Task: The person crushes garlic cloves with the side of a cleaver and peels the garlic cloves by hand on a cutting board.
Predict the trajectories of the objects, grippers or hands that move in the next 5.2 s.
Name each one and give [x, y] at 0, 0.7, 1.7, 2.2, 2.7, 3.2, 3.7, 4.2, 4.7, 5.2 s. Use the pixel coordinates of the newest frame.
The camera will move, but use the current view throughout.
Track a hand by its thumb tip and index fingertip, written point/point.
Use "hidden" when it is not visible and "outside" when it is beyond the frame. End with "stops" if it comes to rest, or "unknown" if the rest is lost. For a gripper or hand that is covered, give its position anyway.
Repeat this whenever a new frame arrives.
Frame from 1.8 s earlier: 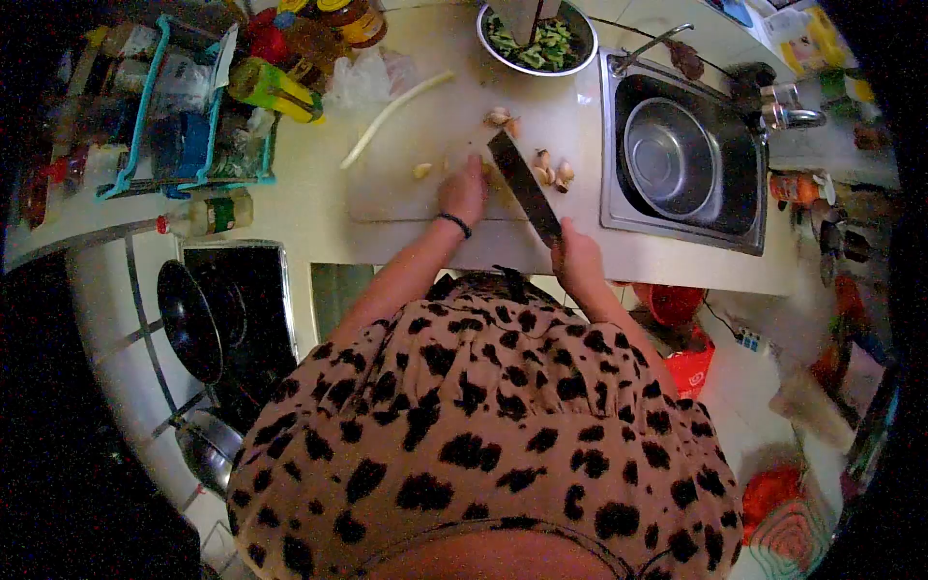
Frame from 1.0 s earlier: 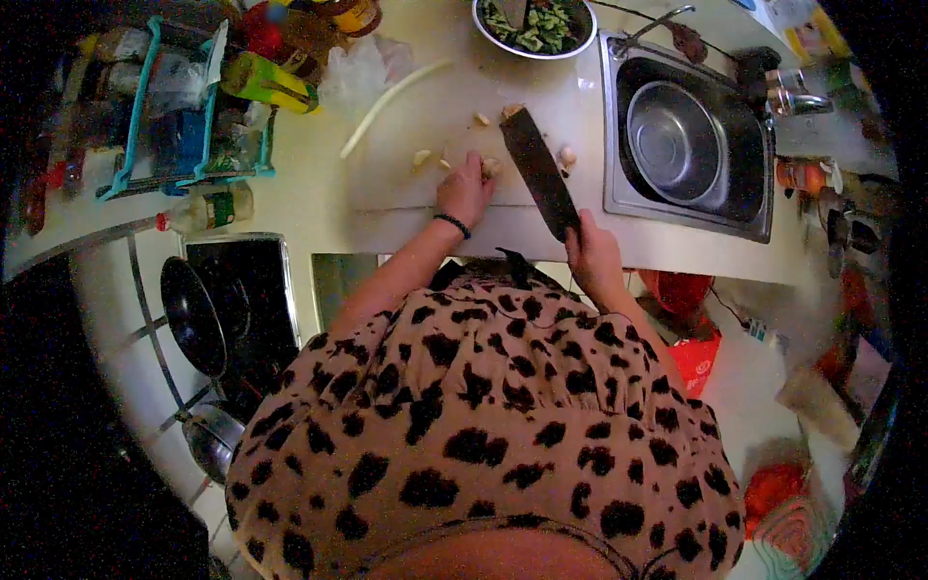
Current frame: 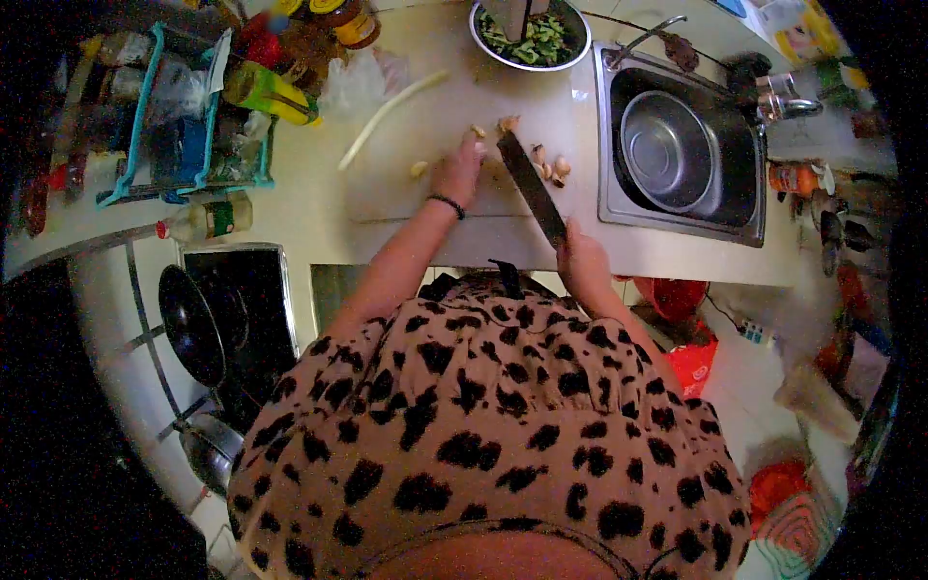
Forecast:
cleaver: [534, 191] [561, 187] [532, 197] [542, 203] [529, 207] [536, 208] [528, 194] [548, 227] [571, 222] [584, 135]
brownish garlic clove: [508, 125] hidden [493, 182] [495, 188] [494, 180] [498, 185] hidden hidden hidden hidden
left hand: [475, 150]/[468, 138] [500, 130]/[491, 122] [498, 194]/[488, 178] [497, 198]/[496, 182] [505, 195]/[493, 185] [506, 198]/[495, 190] [485, 201]/[478, 182] [495, 175]/[489, 164] [517, 170]/[510, 174] [476, 170]/[472, 168]
right hand: [563, 243]/[568, 232] [580, 241]/[586, 235] [571, 247]/[576, 240] [578, 254]/[582, 245] [570, 252]/[572, 247] [574, 256]/[576, 248] [566, 240]/[566, 230] [600, 243]/[594, 233] [622, 235]/[622, 226] [611, 180]/[625, 167]

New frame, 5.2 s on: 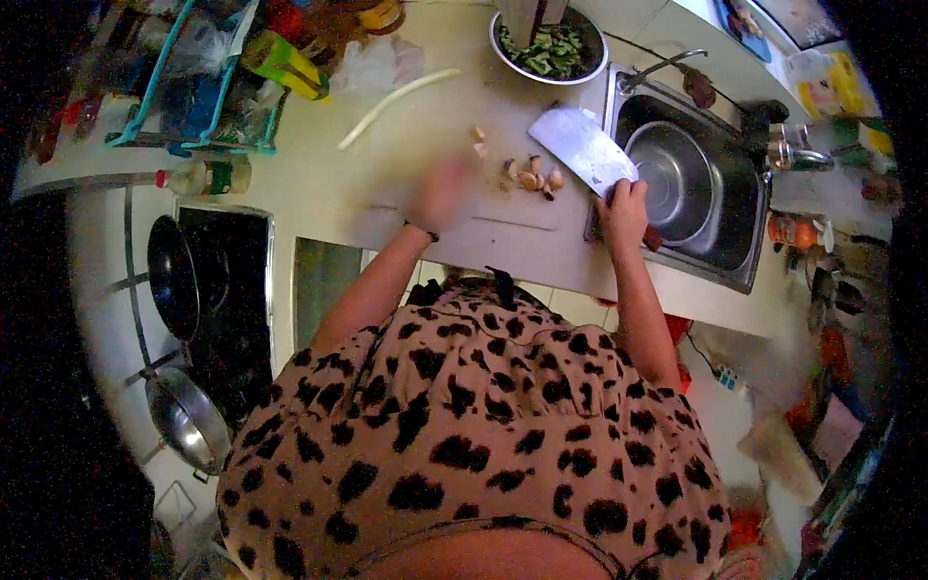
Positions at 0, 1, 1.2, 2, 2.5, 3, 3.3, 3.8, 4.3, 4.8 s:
cleaver: [586, 152] [588, 143] [588, 143] [588, 143] [588, 143] [590, 139] [611, 159] [559, 169] [577, 230] [536, 232]
plump garlic clove: hidden hidden hidden hidden [547, 122] [547, 122] [573, 137] [598, 137] stops
left hand: [473, 170]/[469, 167] [490, 135]/[480, 145] [494, 163]/[489, 167] [494, 180]/[493, 175] [505, 188]/[508, 177] [534, 190]/[542, 166] [528, 205]/[538, 193] [524, 216]/[540, 197] [525, 194]/[537, 170] [547, 194]/[546, 157]
right hand: [607, 201]/[622, 190] [534, 161]/[539, 141] [542, 140]/[547, 123] [555, 160]/[558, 148] [542, 190]/[543, 170] [613, 195]/[620, 175] [643, 222]/[647, 197] [609, 229]/[605, 205] [579, 273]/[573, 281] [527, 268]/[525, 275]

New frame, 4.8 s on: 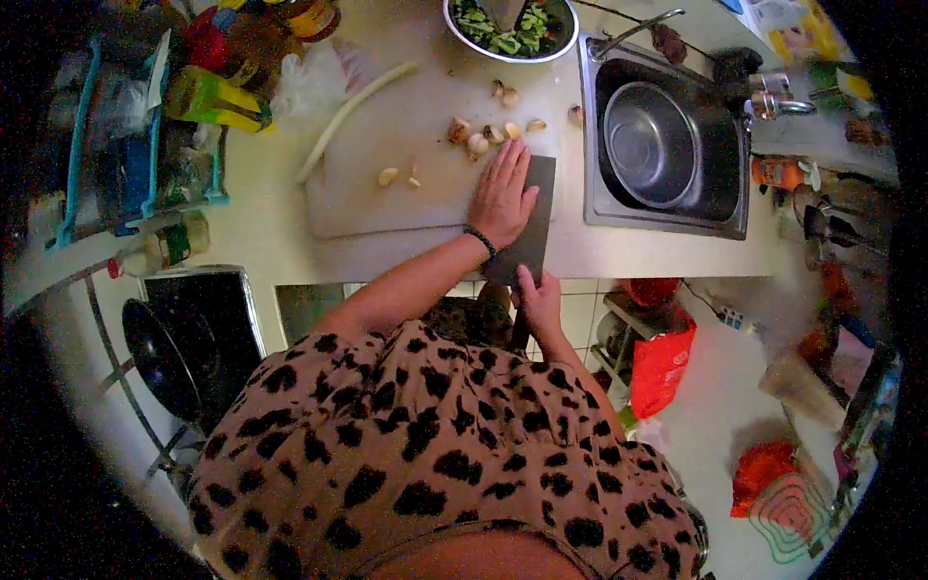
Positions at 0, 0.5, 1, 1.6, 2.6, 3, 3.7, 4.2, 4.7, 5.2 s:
cleaver: [528, 232] [531, 192] [557, 210] [533, 233] stops
plump garlic clove: [576, 115] [576, 115] [576, 115] [576, 115] [576, 115] [576, 115] [576, 115] [566, 128] [515, 165] [528, 190]
handful of garlic scraps: hidden hidden [366, 264] [405, 452] hidden hidden hidden hidden hidden hidden
left hand: [534, 190]/[526, 150] [448, 67]/[479, 73] [336, 242]/[348, 255] [383, 447]/[391, 451] [379, 499]/[371, 494] [389, 495]/[384, 490] [384, 424]/[393, 433] [475, 265]/[472, 231] [493, 177]/[499, 175] [518, 212]/[527, 218]
right hand: [524, 269]/[523, 276] [567, 273]/[577, 268] [612, 226]/[595, 209] [457, 266]/[450, 251] [395, 503]/[393, 500] [397, 501]/[393, 498] [453, 371]/[467, 368] [572, 157]/[577, 144] [522, 177]/[509, 160] [550, 219]/[535, 200]

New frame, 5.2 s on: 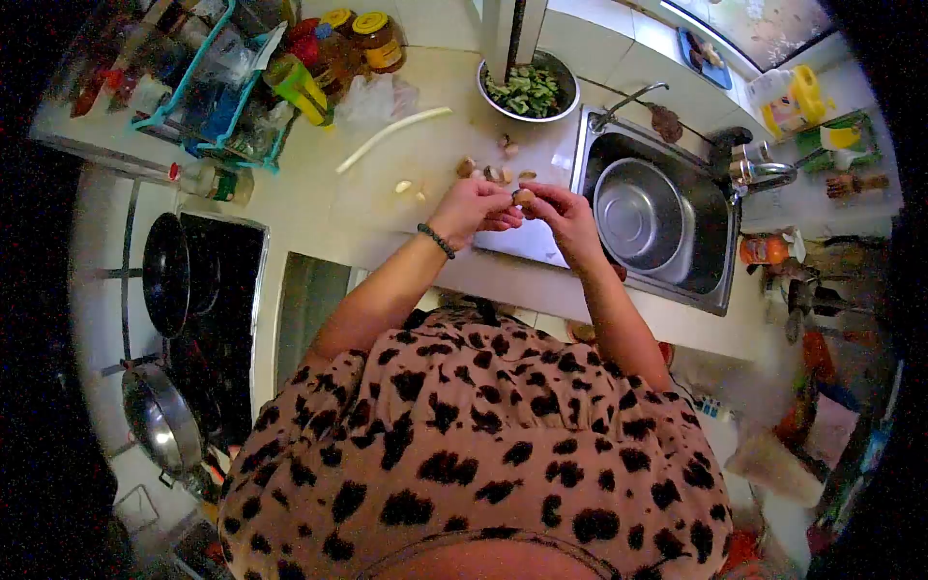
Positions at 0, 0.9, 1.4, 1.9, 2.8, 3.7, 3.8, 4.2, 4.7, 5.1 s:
plump garlic clove: [522, 197] [510, 194] [498, 180] [490, 192] [491, 210] [477, 214] [481, 218] [492, 234] [487, 200] [494, 177]
left hand: [508, 195]/[515, 204] [507, 196]/[506, 178] [506, 189]/[509, 176] [499, 204]/[502, 185] [495, 218]/[504, 205] [484, 220]/[490, 201] [486, 223]/[492, 202] [494, 235]/[505, 208] [496, 211]/[493, 195] [511, 188]/[500, 176]
right hand: [529, 198]/[522, 189] [520, 195]/[519, 196] [520, 194]/[521, 201] [508, 193]/[510, 185] [510, 206]/[510, 199] [503, 214]/[504, 210] [507, 218]/[508, 214] [509, 215]/[514, 217] [505, 210]/[505, 195] [512, 185]/[513, 168]

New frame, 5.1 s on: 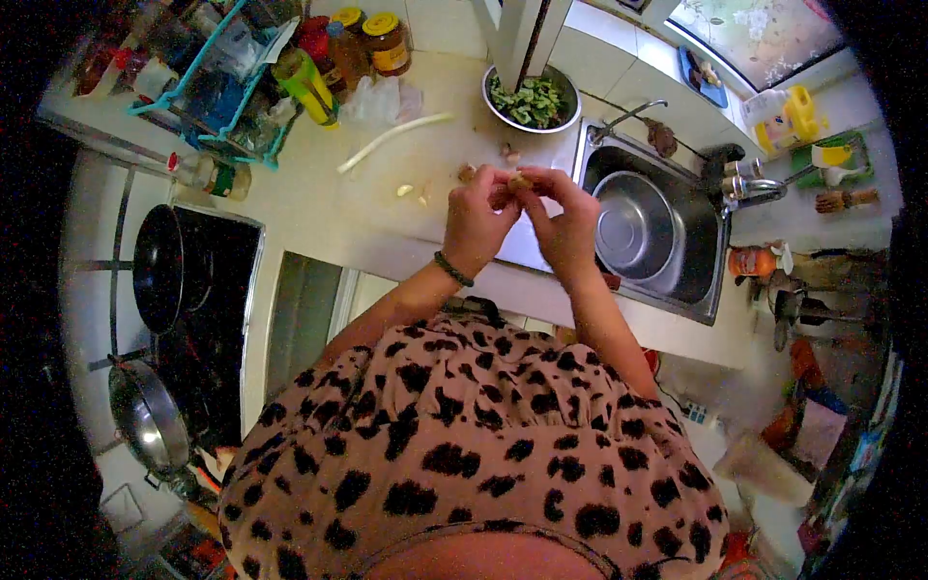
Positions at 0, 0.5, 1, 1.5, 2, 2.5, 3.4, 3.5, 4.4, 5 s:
plump garlic clove: [518, 183] [528, 186] [525, 191] [517, 176] [518, 191] [510, 187] [470, 202] [457, 199] [471, 178] [601, 203]
left hand: [522, 194]/[512, 182] [516, 183]/[509, 154] [529, 200]/[536, 203] [518, 190]/[524, 173] [519, 204]/[525, 181] [512, 191]/[508, 173] [457, 196]/[478, 196] [443, 195]/[458, 193] [458, 168]/[460, 171] [602, 181]/[608, 197]
right hand: [524, 191]/[526, 176] [538, 192]/[536, 170] [543, 196]/[541, 185] [532, 184]/[533, 174] [530, 192]/[529, 189] [527, 192]/[527, 189] [544, 202]/[543, 193] [533, 206]/[530, 197] [477, 193]/[474, 173] [651, 211]/[652, 200]

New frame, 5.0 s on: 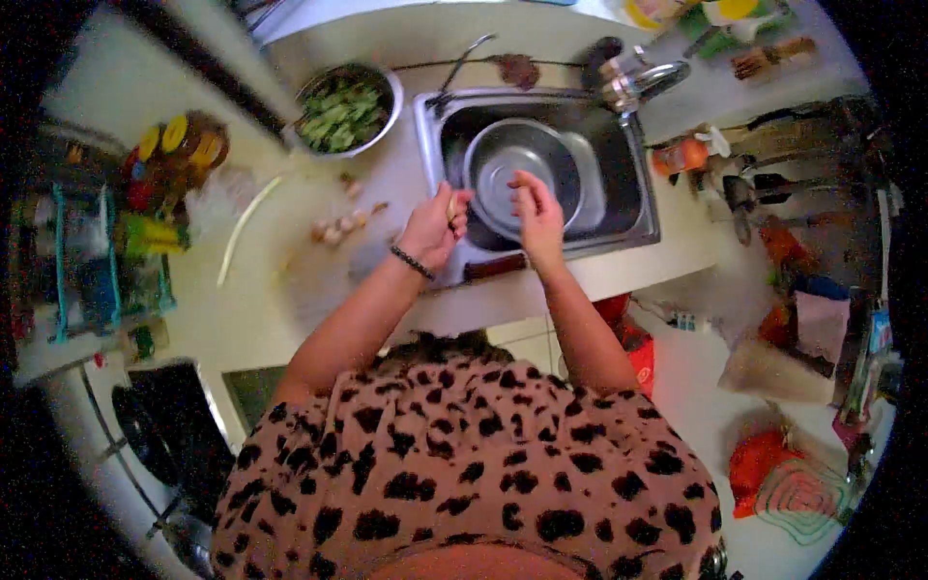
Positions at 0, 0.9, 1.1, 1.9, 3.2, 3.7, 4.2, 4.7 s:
plump garlic clove: [454, 207] hidden hidden [561, 167] [238, 296] stops
small garlic clove: [378, 209] [378, 209] [378, 209] [378, 209] [378, 209] [378, 209] [361, 224] [340, 243]
left hand: [444, 181]/[460, 195] [585, 104]/[588, 101] [575, 110]/[578, 117] [558, 141]/[561, 135] [248, 290]/[239, 286] [254, 294]/[242, 275] [324, 246]/[320, 229] [310, 257]/[311, 241]
right hand: [521, 186]/[518, 170] [624, 102]/[618, 117] [620, 106]/[611, 122] [571, 165]/[560, 153] [362, 238]/[355, 228] [306, 271]/[300, 269] [344, 223]/[340, 214] [329, 251]/[329, 250]

